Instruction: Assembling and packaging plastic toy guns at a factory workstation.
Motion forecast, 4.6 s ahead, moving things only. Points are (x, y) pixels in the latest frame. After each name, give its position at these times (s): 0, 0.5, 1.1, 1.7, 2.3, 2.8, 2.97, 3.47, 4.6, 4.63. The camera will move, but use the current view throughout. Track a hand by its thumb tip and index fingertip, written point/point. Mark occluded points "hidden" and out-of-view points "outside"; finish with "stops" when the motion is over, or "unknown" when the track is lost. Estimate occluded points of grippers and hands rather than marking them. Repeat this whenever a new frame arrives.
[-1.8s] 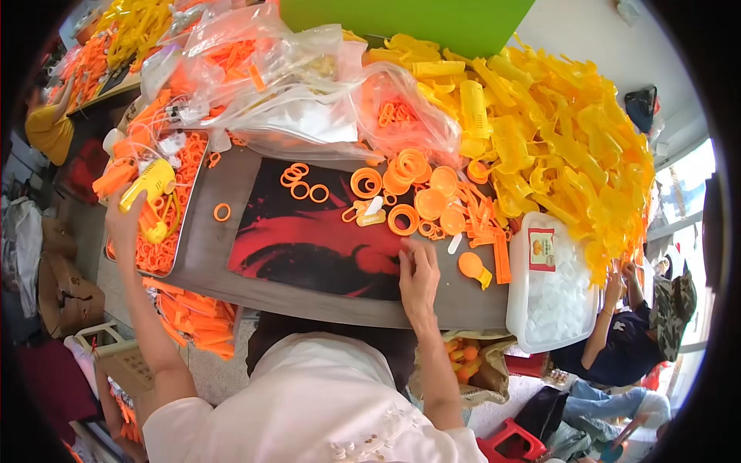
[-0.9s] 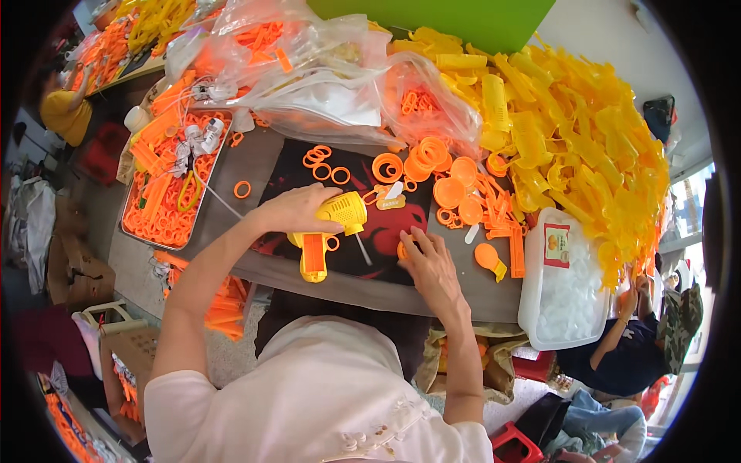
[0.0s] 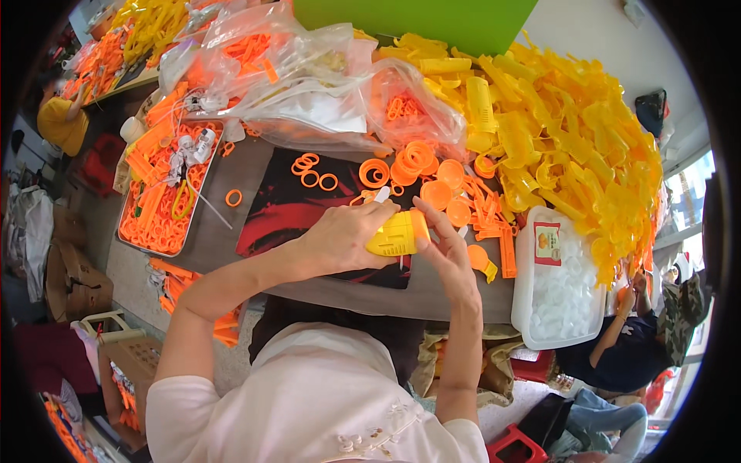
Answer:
yellow toy gun: (384, 235) (387, 235) (380, 239) (380, 224) (371, 254) (365, 231) (325, 236) (311, 224) (339, 207) (342, 209)
wide orange muzzle ring: (420, 228) (421, 229) (418, 235) (408, 220) (397, 262) (385, 223) (332, 195) (300, 174) (315, 175) (315, 180)
left hand: (390, 262)/(396, 204) (394, 259)/(396, 206) (390, 248)/(385, 210) (383, 255)/(384, 203) (368, 273)/(404, 234) (362, 260)/(386, 197) (315, 226)/(330, 182) (280, 189)/(329, 181) (345, 220)/(323, 168) (343, 226)/(313, 168)
right hand: (415, 240)/(419, 202) (405, 249)/(412, 205) (399, 255)/(410, 211) (410, 227)/(408, 196) (397, 208)/(371, 215) (401, 194)/(389, 195) (466, 184)/(467, 178) (476, 177)/(480, 171) (345, 243)/(363, 203) (353, 242)/(371, 206)

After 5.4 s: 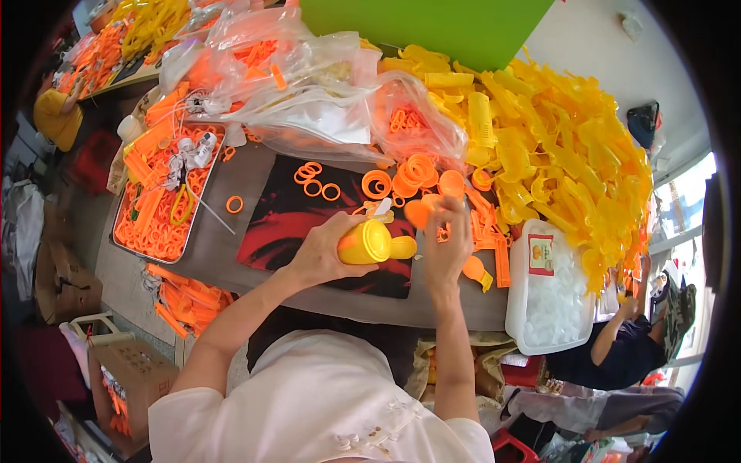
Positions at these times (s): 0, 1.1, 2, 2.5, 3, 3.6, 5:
yellow toy gun: (368, 244) (373, 261) (368, 265) (366, 250) (364, 248) (361, 244) (366, 265)
round orange end cap: (431, 205) (386, 259) (368, 263) (368, 244) (370, 242) (367, 238) (370, 248)
left hand: (372, 269)/(367, 218) (375, 281)/(386, 233) (362, 287)/(371, 238) (367, 272)/(366, 222) (368, 274)/(366, 221) (367, 270)/(359, 216) (375, 284)/(372, 230)
right hand: (433, 216)/(440, 214) (399, 266)/(399, 247) (416, 251)/(417, 244) (436, 202)/(440, 185) (395, 176)/(391, 163) (385, 160)/(391, 161) (412, 220)/(383, 227)

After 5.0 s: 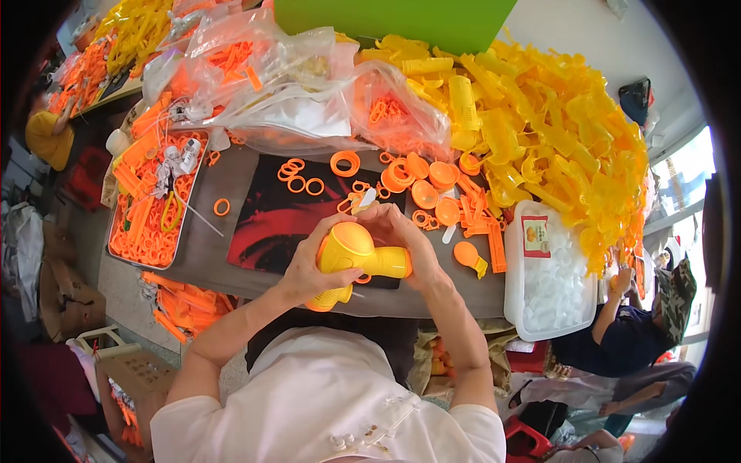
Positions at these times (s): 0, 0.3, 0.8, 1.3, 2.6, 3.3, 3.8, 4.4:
yellow toy gun: (350, 257) (359, 298) (273, 261) (286, 249) (341, 236) (303, 243) (327, 248) (339, 253)
wide orange muzzle ring: hidden (308, 257) (248, 223) (277, 209) (337, 211) (330, 231) (365, 241) hidden
round orange end cap: (352, 240) (381, 313) hidden hidden hidden hidden hidden hidden
thin orange ring: (314, 186) (314, 186) (314, 186) (331, 219) hidden hidden hidden hidden
small orange insert: hidden hidden hidden hidden hidden (352, 205) (378, 187) (350, 237)
left hand: (360, 275)/(353, 221) (355, 313)/(380, 289) (270, 244)/(258, 223) (292, 238)/(277, 202) (363, 247)/(328, 189) (323, 258)/(322, 204) (312, 259)/(312, 224) (342, 254)/(342, 222)
right hand: (393, 208)/(364, 217) (376, 255)/(369, 279) (323, 205)/(327, 199) (334, 230)/(337, 215) (363, 235)/(361, 211) (362, 206)/(356, 195) (380, 190)/(378, 187) (347, 240)/(350, 232)

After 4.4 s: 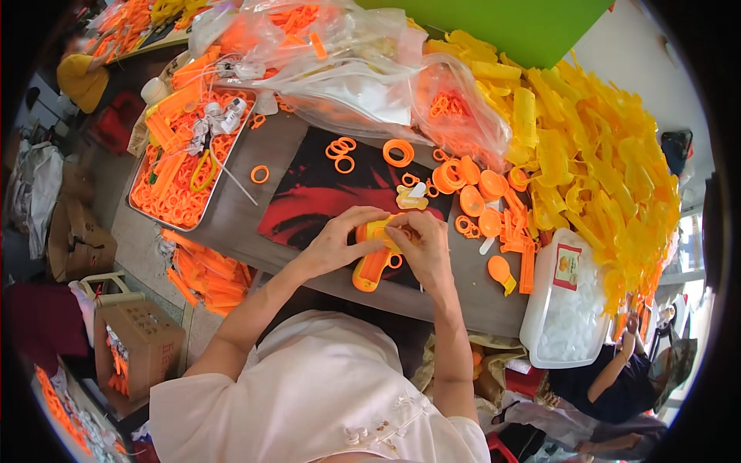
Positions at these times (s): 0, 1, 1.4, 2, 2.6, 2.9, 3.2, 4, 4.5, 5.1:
yellow toy gun: (376, 244) (341, 229) (399, 239) (399, 241) (391, 238) (383, 240) (393, 238) (385, 219) (381, 236) (378, 241)
wide orange muzzle ring: hidden (382, 226) (440, 242) hidden hidden hidden hidden hidden hidden hidden
round orange end cap: hidden hidden hidden hidden hidden hidden hidden (403, 206) (404, 235) hidden
small orange insert: (391, 230) (331, 227) (393, 233) (394, 234) hidden hidden hidden hidden hidden hidden
translucent yellow oval cover: hidden (420, 211) (458, 221) (399, 235) (393, 234) (383, 232) (391, 233) hidden hidden hidden
small orange insert: hidden hidden hidden hidden hidden hidden hidden hidden (447, 104) (387, 235)
left hand: (380, 246)/(385, 213) (322, 227)/(329, 208) (386, 234)/(389, 212) (383, 241)/(385, 225) (383, 242)/(382, 227) (384, 243)/(387, 227) (383, 244)/(387, 229) (370, 243)/(376, 190) (369, 257)/(383, 218) (376, 215)/(380, 206)
right hand: (388, 232)/(392, 225) (434, 211)/(437, 212) (473, 226)/(468, 225) (412, 237)/(424, 237) (413, 245)/(422, 231) (406, 254)/(396, 234) (407, 232)/(411, 212) (409, 214)/(402, 198) (432, 108)/(445, 115) (395, 234)/(399, 228)

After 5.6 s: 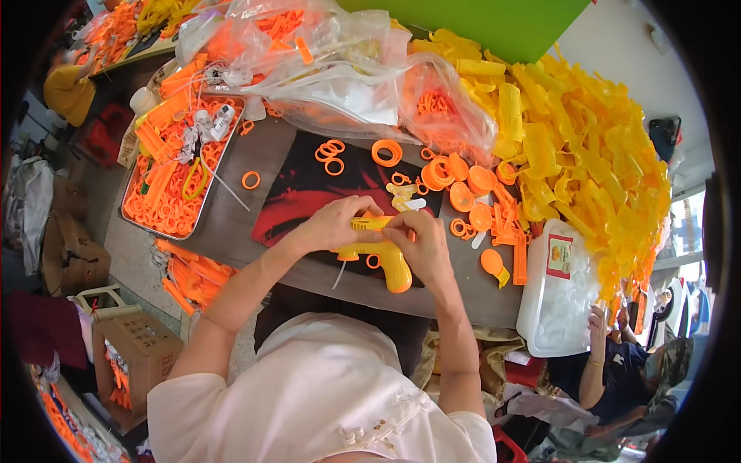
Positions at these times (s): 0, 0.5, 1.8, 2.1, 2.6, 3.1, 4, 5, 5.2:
small orange insert: (375, 227) (392, 235) (387, 237) (387, 237) (387, 237) (389, 236) hidden hidden hidden
translucent yellow oval cover: hidden (418, 204) (430, 205) (429, 209) (424, 213) (417, 233) (385, 239) stops
left hand: (380, 237)/(375, 214) (377, 238)/(375, 217) (421, 206)/(419, 200) (419, 207)/(416, 203) (413, 211)/(408, 208) (387, 233)/(382, 220) (374, 246)/(379, 232) (372, 247)/(374, 233) (371, 246)/(373, 233)
right hand: (389, 231)/(392, 230) (421, 199)/(428, 203) (446, 206)/(444, 211) (446, 211)/(443, 217) (437, 214)/(435, 220) (431, 229)/(437, 238) (400, 235)/(413, 239) (397, 235)/(393, 219) (392, 235)/(391, 218)

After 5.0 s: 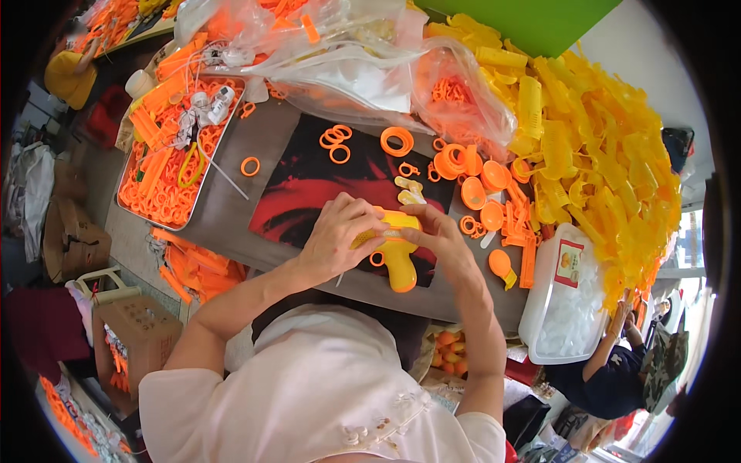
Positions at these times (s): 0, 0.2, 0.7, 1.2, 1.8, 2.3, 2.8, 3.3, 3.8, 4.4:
yellow toy gun: (384, 236) (386, 235) (389, 229) (385, 235) (418, 331) hidden hidden hidden hidden hidden
yellow toy gun: hidden hidden hidden hidden hidden hidden (134, 114) (134, 114) (99, 94) (404, 230)
left hand: (376, 240)/(379, 226) (376, 239)/(378, 227) (376, 238)/(378, 226) (378, 235)/(380, 212) (400, 347)/(429, 308) (407, 316)/(423, 303) (274, 147)/(278, 132) (138, 97)/(148, 98) (99, 105)/(80, 107) (395, 254)/(409, 190)
right hand: (403, 229)/(400, 211) (398, 228)/(398, 209) (398, 225)/(397, 202) (401, 228)/(398, 203) (409, 353)/(430, 310) (477, 362)/(488, 372) (403, 251)/(406, 234) (414, 253)/(414, 242) (404, 251)/(403, 240) (419, 250)/(443, 198)

